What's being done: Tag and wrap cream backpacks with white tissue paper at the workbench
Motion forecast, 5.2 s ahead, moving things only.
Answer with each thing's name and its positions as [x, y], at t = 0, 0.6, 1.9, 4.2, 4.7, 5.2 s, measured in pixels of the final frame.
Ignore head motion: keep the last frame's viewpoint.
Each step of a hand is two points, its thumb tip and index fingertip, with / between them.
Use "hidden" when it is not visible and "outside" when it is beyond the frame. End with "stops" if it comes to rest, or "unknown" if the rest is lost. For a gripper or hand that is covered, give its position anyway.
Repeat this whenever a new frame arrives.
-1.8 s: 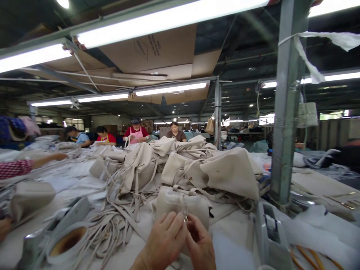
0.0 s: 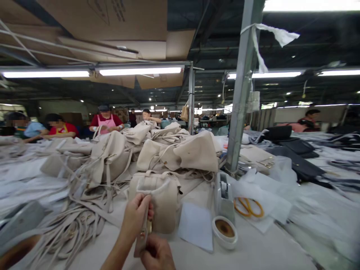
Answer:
white tissue paper sheet: [196, 226] [196, 226] [187, 222] [193, 224] [189, 227] [184, 233]
left hand: [153, 198]/[151, 208] [156, 195]/[155, 198] [154, 211]/[154, 208] [176, 215]/[173, 221] [181, 221]/[180, 228] [177, 219]/[172, 229]
right hand: [142, 254]/[136, 254] [228, 209]/[231, 219] [199, 222]/[193, 224] [187, 240]/[182, 234] unknown

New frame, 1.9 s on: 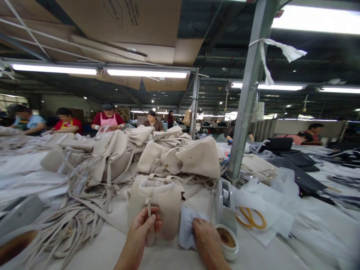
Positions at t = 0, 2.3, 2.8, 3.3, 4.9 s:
white tissue paper sheet: [190, 227] [197, 228] [195, 232] [191, 236] [184, 233]
left hand: [158, 213]/[157, 209] [178, 219]/[174, 224] [183, 225]/[181, 232] [179, 223]/[173, 233] [170, 217]/[162, 227]
right hand: [199, 228]/[193, 229] [187, 245]/[182, 239] unknown

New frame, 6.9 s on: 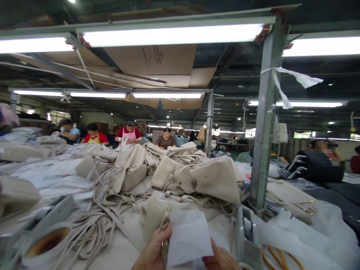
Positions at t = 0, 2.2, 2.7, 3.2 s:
cream backpack: [166, 214] hidden hidden [171, 223]
white tissue paper sheet: [188, 237] hidden hidden [173, 256]

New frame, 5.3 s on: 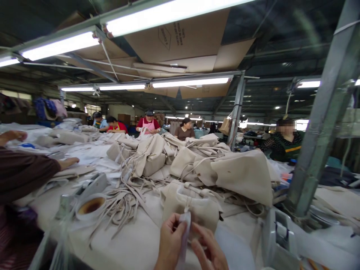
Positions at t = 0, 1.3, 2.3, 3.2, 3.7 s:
left hand: [189, 221]/[185, 228] [191, 225]/[187, 223] [190, 224]/[186, 223] [185, 230]/[186, 227] [184, 229]/[184, 231]
right hand: [191, 231]/[189, 220] [185, 215]/[184, 219] [291, 249]/[291, 260] [187, 226]/[192, 238] [186, 226]/[188, 236]

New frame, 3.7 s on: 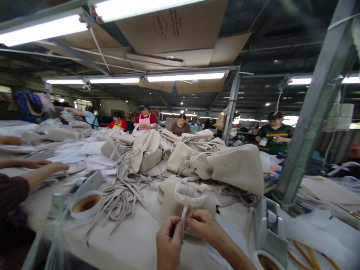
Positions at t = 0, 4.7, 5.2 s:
cream backpack: [233, 170] [231, 158] [223, 174]
right hand: [186, 219]/[187, 228] [229, 140]/[223, 142] [223, 135]/[216, 139]

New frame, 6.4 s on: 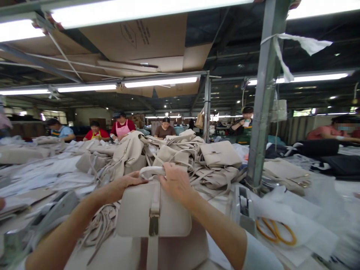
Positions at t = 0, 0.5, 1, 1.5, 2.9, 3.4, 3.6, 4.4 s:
cream backpack: [156, 225] [160, 216] [164, 217] [163, 211] [161, 211] [156, 209] [154, 211] [157, 211]
left hand: [147, 184]/[151, 180] [155, 173]/[157, 170] [102, 228]/[108, 225] [95, 236]/[99, 242] [155, 181]/[160, 183] [145, 169]/[147, 166] [139, 167]/[142, 166] [157, 179]/[163, 180]
right hand: [161, 174]/[164, 172] [165, 175]/[163, 176] [168, 177]/[168, 173] [167, 179]/[168, 174] [160, 175]/[158, 183] [156, 184]/[157, 187] [154, 190]/[151, 188] [150, 191]/[153, 194]

